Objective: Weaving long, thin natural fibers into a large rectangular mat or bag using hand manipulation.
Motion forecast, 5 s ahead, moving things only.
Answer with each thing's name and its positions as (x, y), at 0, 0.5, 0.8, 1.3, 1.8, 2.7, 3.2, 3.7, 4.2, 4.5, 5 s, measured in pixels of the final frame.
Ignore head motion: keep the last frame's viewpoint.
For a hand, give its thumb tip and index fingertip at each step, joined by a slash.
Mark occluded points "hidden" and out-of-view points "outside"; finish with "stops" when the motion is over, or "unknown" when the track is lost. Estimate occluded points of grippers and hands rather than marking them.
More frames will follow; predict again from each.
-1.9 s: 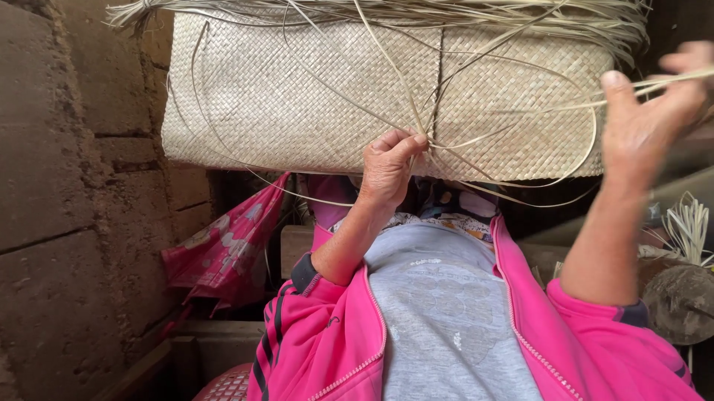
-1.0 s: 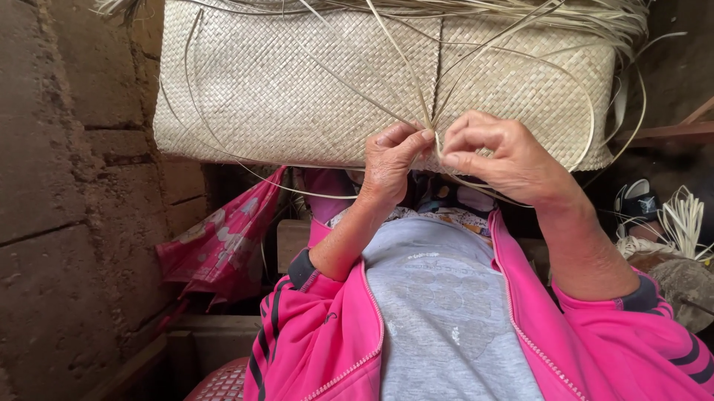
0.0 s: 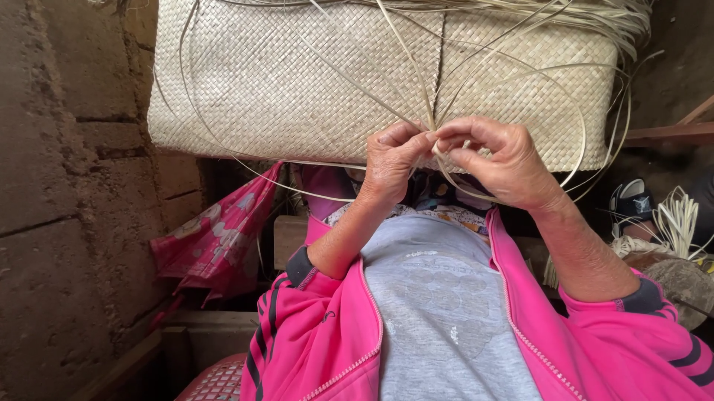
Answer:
small bunch of interlaced fiber strips: (435, 137) (439, 138) (441, 143) (443, 144) (446, 143) (428, 137) (420, 143) (418, 135) (436, 128) (453, 140) (446, 140)
left hand: (433, 137)/(428, 138) (438, 140)/(432, 143) (447, 140)/(440, 145) (445, 147)/(439, 150) (448, 150)/(442, 149) (435, 146)/(432, 143) (428, 122)/(423, 124) (425, 120)/(421, 121) (428, 127)/(423, 128) (423, 138)/(405, 128) (457, 147)/(463, 101)
right hand: (448, 156)/(439, 131) (443, 147)/(441, 149) (476, 110)/(469, 117) (447, 118)/(453, 112) (445, 122)/(454, 115) (406, 125)/(417, 124) (405, 151)/(417, 151) (408, 143)/(414, 141) (446, 94)/(455, 93) (481, 58)/(500, 85) (529, 61)/(553, 103)

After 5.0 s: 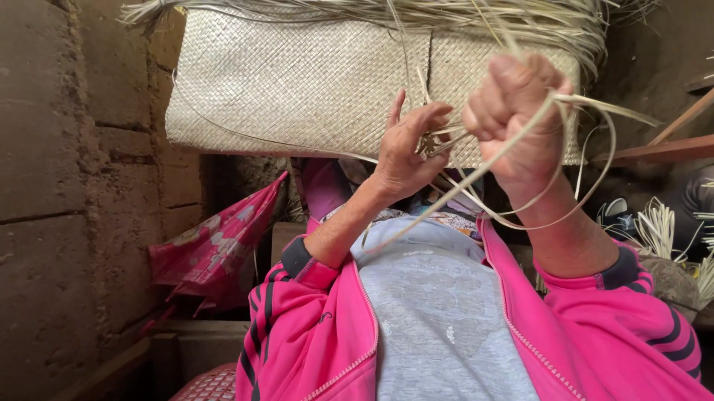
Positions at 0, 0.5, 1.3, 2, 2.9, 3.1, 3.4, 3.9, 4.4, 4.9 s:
small bunch of interlaced fiber strips: (433, 143) (429, 134) (468, 139) (403, 150) (417, 162) (415, 163) (414, 166) (419, 170) stops
left hand: (444, 153)/(448, 108) (329, 164)/(332, 153) (455, 180)/(472, 110) (407, 162)/(390, 152) (408, 176)/(401, 158) (408, 178)/(400, 160) (409, 175)/(398, 162) (416, 167)/(408, 178) (415, 164)/(408, 178) (411, 172)/(426, 160)
right hand: (502, 66)/(524, 103) (583, 51)/(588, 91) (541, 85)/(542, 126) (672, 108)/(667, 117) (434, 165)/(417, 145) (431, 165)/(417, 155) (420, 172)/(423, 169) (432, 171)/(439, 185) (437, 159)/(445, 179) (435, 158)/(444, 178)

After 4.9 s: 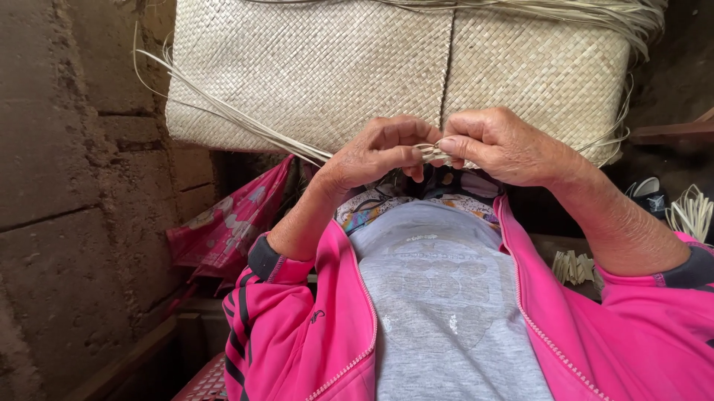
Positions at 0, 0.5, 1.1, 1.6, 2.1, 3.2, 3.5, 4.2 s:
small bunch of interlaced fiber strips: (433, 153) (431, 157) (435, 152) (438, 155) (437, 152) (440, 160) (441, 158) (447, 162)
left hand: (420, 156)/(438, 142) (431, 161)/(434, 168) (420, 146)/(440, 135) (426, 142)/(429, 157) (427, 167)/(441, 154) (443, 173)/(449, 143) (434, 167)/(441, 163) (434, 161)/(439, 176)
right hand: (447, 140)/(457, 163) (442, 149)/(456, 166) (445, 150)/(465, 165) (446, 145)/(467, 164) (446, 140)/(471, 161) (447, 151)/(474, 167) (456, 157)/(468, 164) (463, 160)/(474, 167)

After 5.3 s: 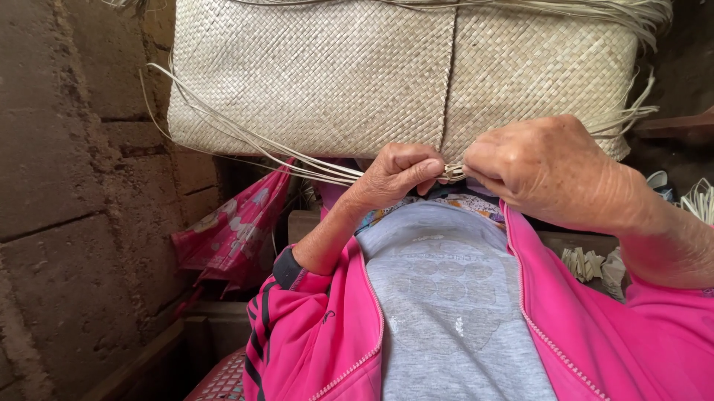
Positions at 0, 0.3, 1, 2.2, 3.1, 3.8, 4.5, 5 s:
small bunch of interlaced fiber strips: (452, 172) (452, 168) (451, 171) (453, 161) (450, 167) (450, 163) (446, 160) (447, 153)
left hand: (439, 168)/(439, 180) (440, 183)/(435, 166) (437, 166)/(432, 168) (436, 160)/(450, 148) (445, 182)/(448, 192) (436, 163)/(449, 187) (443, 170)/(440, 162) (438, 161)/(436, 153)
right hand: (473, 165)/(500, 171) (483, 163)/(496, 172) (481, 166)/(492, 173) (489, 159)/(496, 164) (467, 161)/(475, 157) (471, 161)/(473, 159) (458, 159)/(477, 180) (458, 150)/(457, 170)

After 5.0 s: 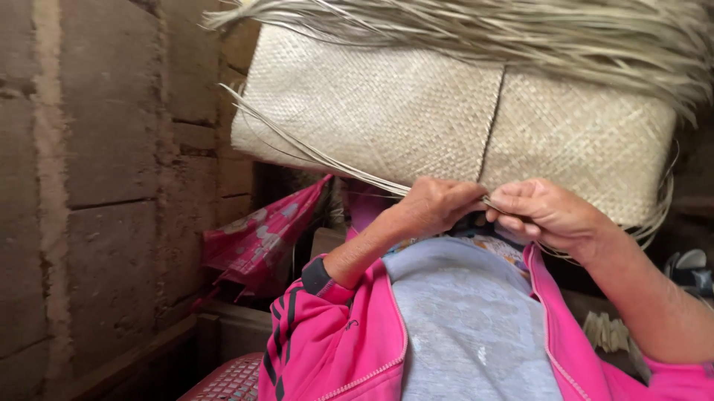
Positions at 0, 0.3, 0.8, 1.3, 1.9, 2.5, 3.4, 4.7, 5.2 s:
small bunch of interlaced fiber strips: (486, 200) (509, 195) (477, 161) (458, 161) (443, 166) (434, 134) (468, 143) (477, 155) (480, 159)
left hand: (478, 207)/(477, 199) (422, 172)/(438, 168) (395, 110)/(403, 113) (445, 160)/(458, 154) (442, 163)/(442, 159) (428, 128)/(423, 130) (465, 142)/(464, 137) (475, 149)/(476, 145) (469, 155)/(474, 149)
right hand: (497, 199)/(494, 218) (515, 201)/(512, 206) (480, 164)/(480, 168) (462, 167)/(466, 166) (448, 174)/(443, 172) (437, 132)/(437, 141) (623, 135)/(627, 120) unknown

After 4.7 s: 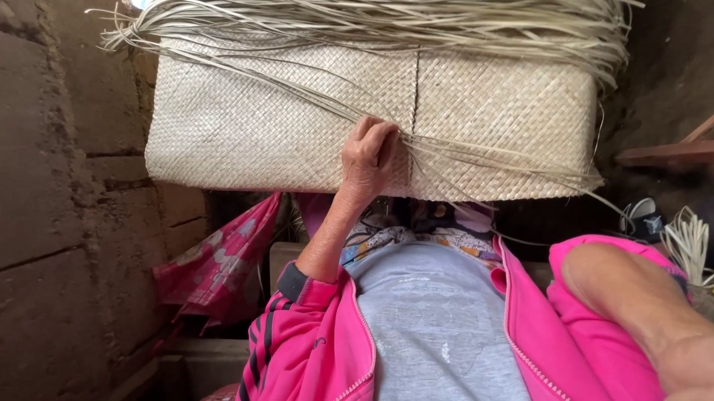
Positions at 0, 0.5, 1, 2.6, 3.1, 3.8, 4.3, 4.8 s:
single long fiber strip: hidden hidden hidden (416, 30) outside (492, 118) (473, 105) (450, 178)
left hand: (397, 131)/(397, 127) (393, 138)/(396, 131) (392, 134)/(382, 138) (398, 138)/(394, 138) (395, 142)/(388, 143) (337, 123)/(353, 108) (422, 161)/(429, 159) (428, 211)/(471, 176)

